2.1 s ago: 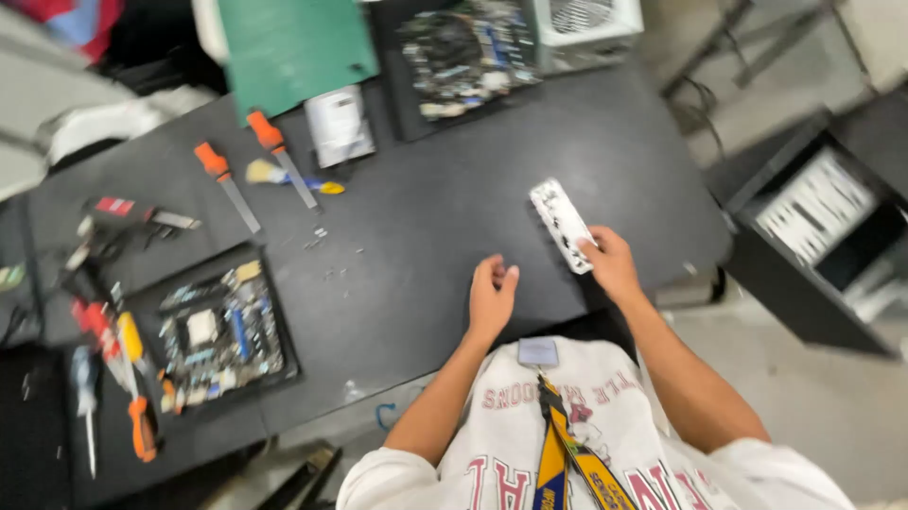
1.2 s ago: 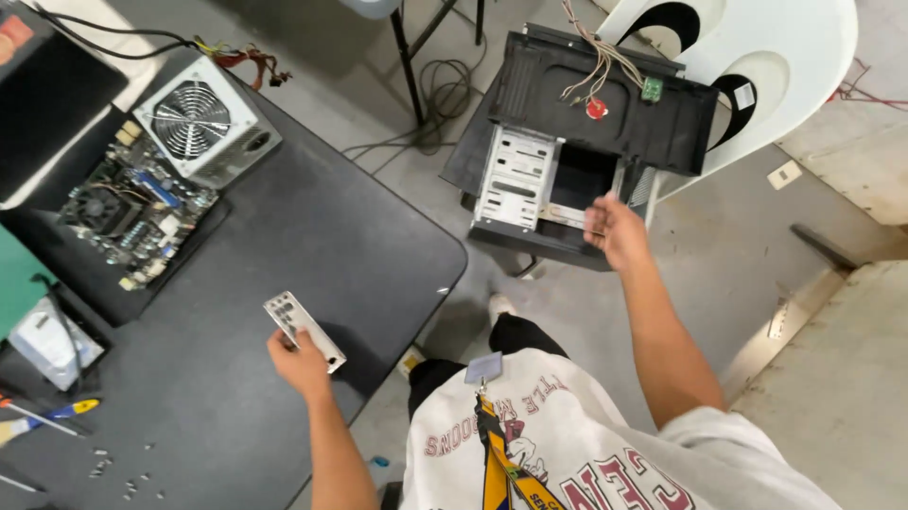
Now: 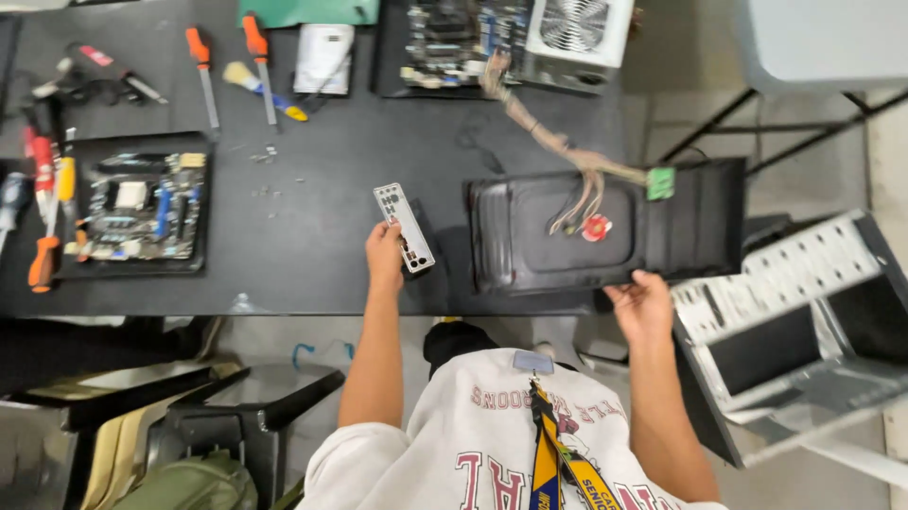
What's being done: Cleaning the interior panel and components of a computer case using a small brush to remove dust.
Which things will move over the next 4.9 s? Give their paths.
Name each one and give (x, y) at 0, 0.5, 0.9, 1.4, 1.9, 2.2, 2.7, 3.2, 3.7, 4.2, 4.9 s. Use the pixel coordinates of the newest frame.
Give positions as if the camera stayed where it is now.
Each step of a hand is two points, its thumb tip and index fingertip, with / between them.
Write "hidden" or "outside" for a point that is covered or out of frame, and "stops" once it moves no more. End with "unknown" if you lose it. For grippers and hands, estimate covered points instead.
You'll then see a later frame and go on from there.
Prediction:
metal I/O shield plate: (403, 227) (338, 105) (369, 30) (373, 40) stops
black case front panel with wires: (607, 227) (529, 232) (518, 235) (522, 237) (497, 225) (504, 228) (491, 224) (440, 194) (460, 212) (468, 215) (465, 222)
small brush with blue and yellow handle: (265, 91) (265, 91) (265, 91) (265, 91) (265, 91) (269, 90) (173, 47) (404, 200) (417, 209) (417, 209) (387, 194)
left hand: (399, 226)/(402, 221) (328, 106)/(328, 92) (367, 36)/(359, 19) (310, 98)/(310, 97) (256, 84)/(257, 100) (266, 79)/(259, 96) (171, 42)/(182, 54) (405, 198)/(403, 211) (397, 236)/(382, 221) (393, 227)/(390, 222) (386, 218)/(390, 219)
right hand: (635, 274)/(636, 268) (560, 259)/(565, 256) (549, 251)/(557, 249) (552, 257)/(565, 267) (527, 252)/(521, 278) (536, 256)/(531, 277) (524, 252)/(534, 285) (378, 224)/(383, 187) (406, 216)/(408, 213) (406, 193)/(415, 198) (373, 197)/(375, 191)

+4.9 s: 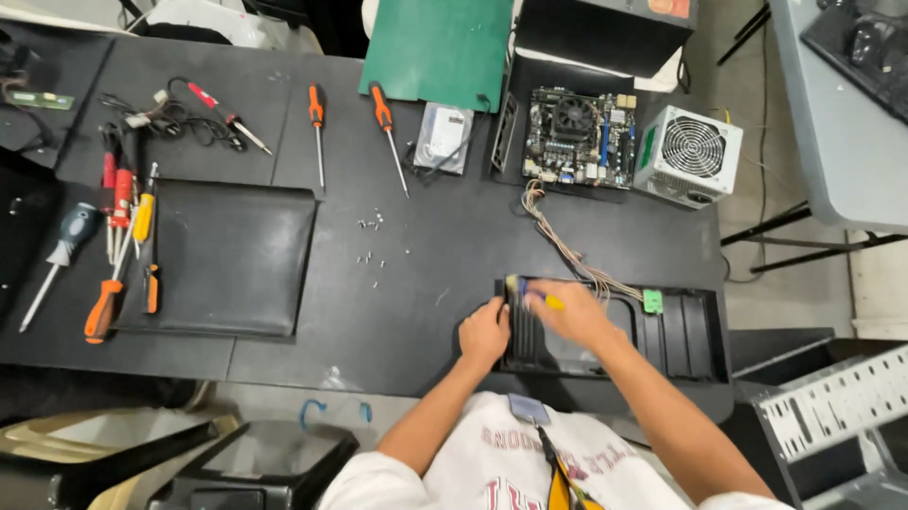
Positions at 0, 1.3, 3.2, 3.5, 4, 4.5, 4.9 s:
small brush with blue and yellow handle: (535, 293) (535, 335) (548, 310) (549, 302) (542, 318) (534, 306) (526, 320)
right hand: (529, 298)/(526, 290) (528, 339)/(525, 340) (546, 324)/(543, 307) (548, 313)/(540, 301) (544, 315)/(531, 315) (530, 316)/(518, 317) (530, 309)/(515, 311)

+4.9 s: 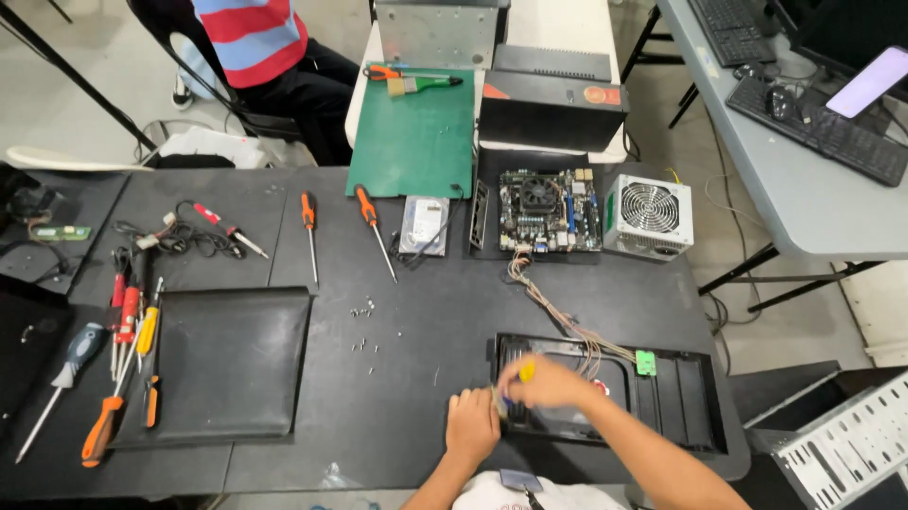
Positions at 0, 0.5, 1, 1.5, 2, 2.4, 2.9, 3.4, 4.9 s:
black case front panel with wires: (607, 394) (607, 389) (606, 390) (601, 381) (598, 375) stops
small brush with blue and yellow handle: (514, 387) (532, 359) (545, 355) (547, 377) (578, 331) (568, 340) (565, 374) (558, 365) (616, 349)
left hand: (494, 400)/(492, 397) (493, 397)/(491, 391) (492, 397)/(491, 390) (493, 394)/(490, 394) (492, 399)/(488, 395) (517, 386)/(509, 355) stops
right hand: (516, 375)/(502, 380) (530, 365)/(525, 366) (543, 370)/(534, 365) (550, 385)/(542, 378) (573, 341)/(564, 327) (562, 345)/(557, 336) (562, 366)/(557, 361) (552, 360)/(546, 350) (607, 352)/(598, 343)

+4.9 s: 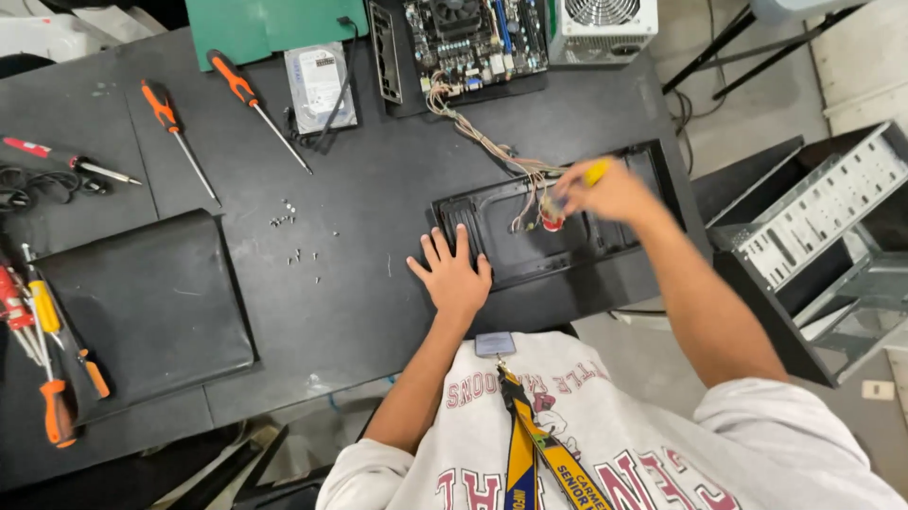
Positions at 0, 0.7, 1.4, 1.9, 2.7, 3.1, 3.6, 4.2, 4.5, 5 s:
black case front panel with wires: (558, 217) (554, 222) (544, 227) (536, 223) (547, 222) (545, 223) (541, 224) (542, 219) (546, 224) (550, 228)
small brush with blue and yellow handle: (576, 188) (642, 195) (662, 191) (632, 173) (627, 199) (613, 220) (615, 217) (626, 220) (582, 237) (542, 248)
left hand: (478, 256)/(459, 227) (477, 256)/(457, 227) (502, 230)/(475, 203) (487, 228)/(468, 203) (491, 226)/(470, 200) stops
right hand: (567, 195)/(556, 187) (634, 190)/(630, 187) (648, 190)/(646, 179) (624, 177)/(626, 163) (618, 201)/(612, 213) (606, 228)/(613, 228) (612, 220)/(606, 225) (625, 234)/(620, 233) (581, 253)/(577, 247) (535, 255)/(526, 249)

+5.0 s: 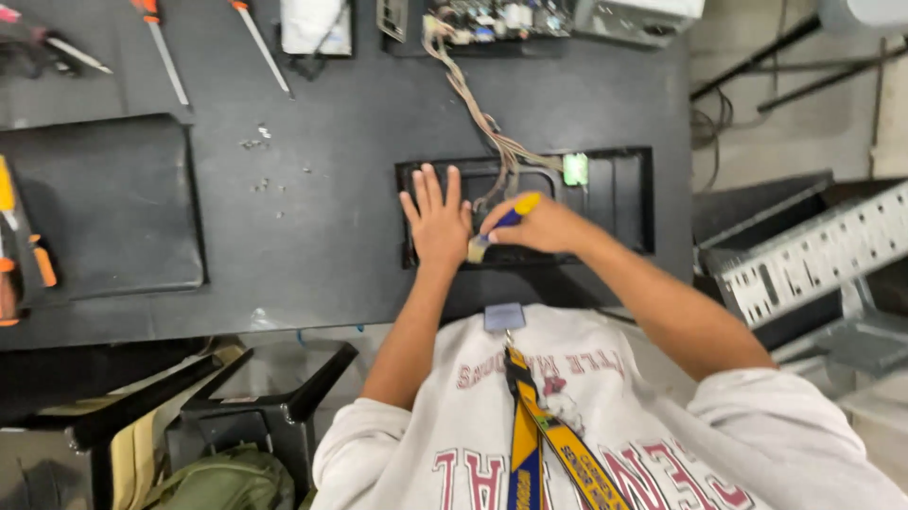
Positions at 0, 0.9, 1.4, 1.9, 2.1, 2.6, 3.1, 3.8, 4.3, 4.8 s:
small brush with blue and yellow handle: (504, 227) (458, 233) (445, 243) (547, 220) (605, 218) (636, 169) (603, 220) (606, 165) (583, 165) (587, 164)
left hand: (467, 198)/(451, 163) (424, 201)/(389, 170) (425, 203)/(393, 182) (412, 201)/(393, 185) (419, 200)/(387, 187) (432, 196)/(385, 180) (434, 194)/(383, 184) stops
right hand: (494, 232)/(487, 224) (448, 248)/(440, 240) (442, 250)/(431, 244) (535, 228)/(550, 226) (587, 218)/(603, 216) (618, 178)/(618, 172) (593, 208)/(593, 203) (605, 169)/(597, 165) (594, 164)/(584, 157) (597, 169)/(589, 158)

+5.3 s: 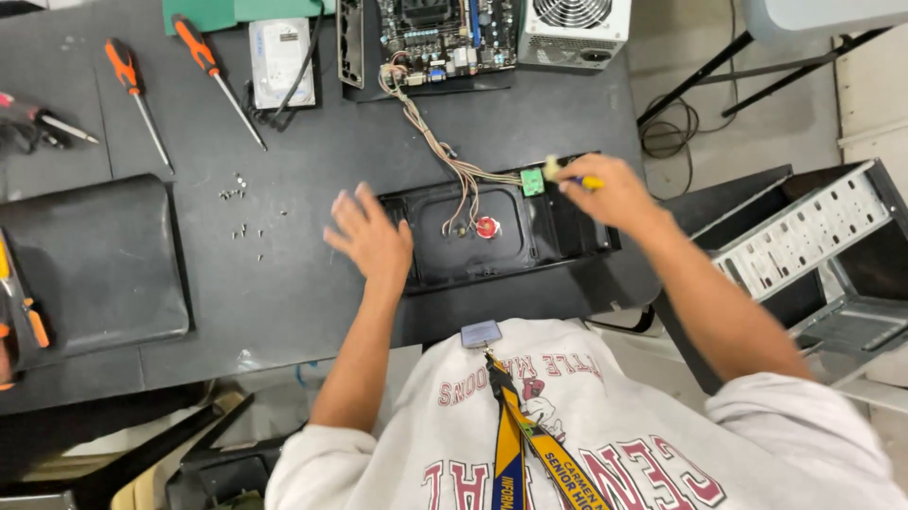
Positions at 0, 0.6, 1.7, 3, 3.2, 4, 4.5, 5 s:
small brush with blue and yellow handle: (573, 177) (548, 218) (493, 184) (468, 219) (553, 163) (558, 171) (575, 163) (532, 175)
left hand: (402, 218)/(364, 189) (452, 178)/(454, 164) (487, 277)/(487, 233) stops
right hand: (565, 186)/(559, 179) (535, 222)/(537, 205) (491, 193)/(479, 186) (472, 236)/(461, 222) (547, 175)/(537, 167) (549, 181)/(541, 170) (565, 169)/(555, 165) (525, 181)/(515, 177)

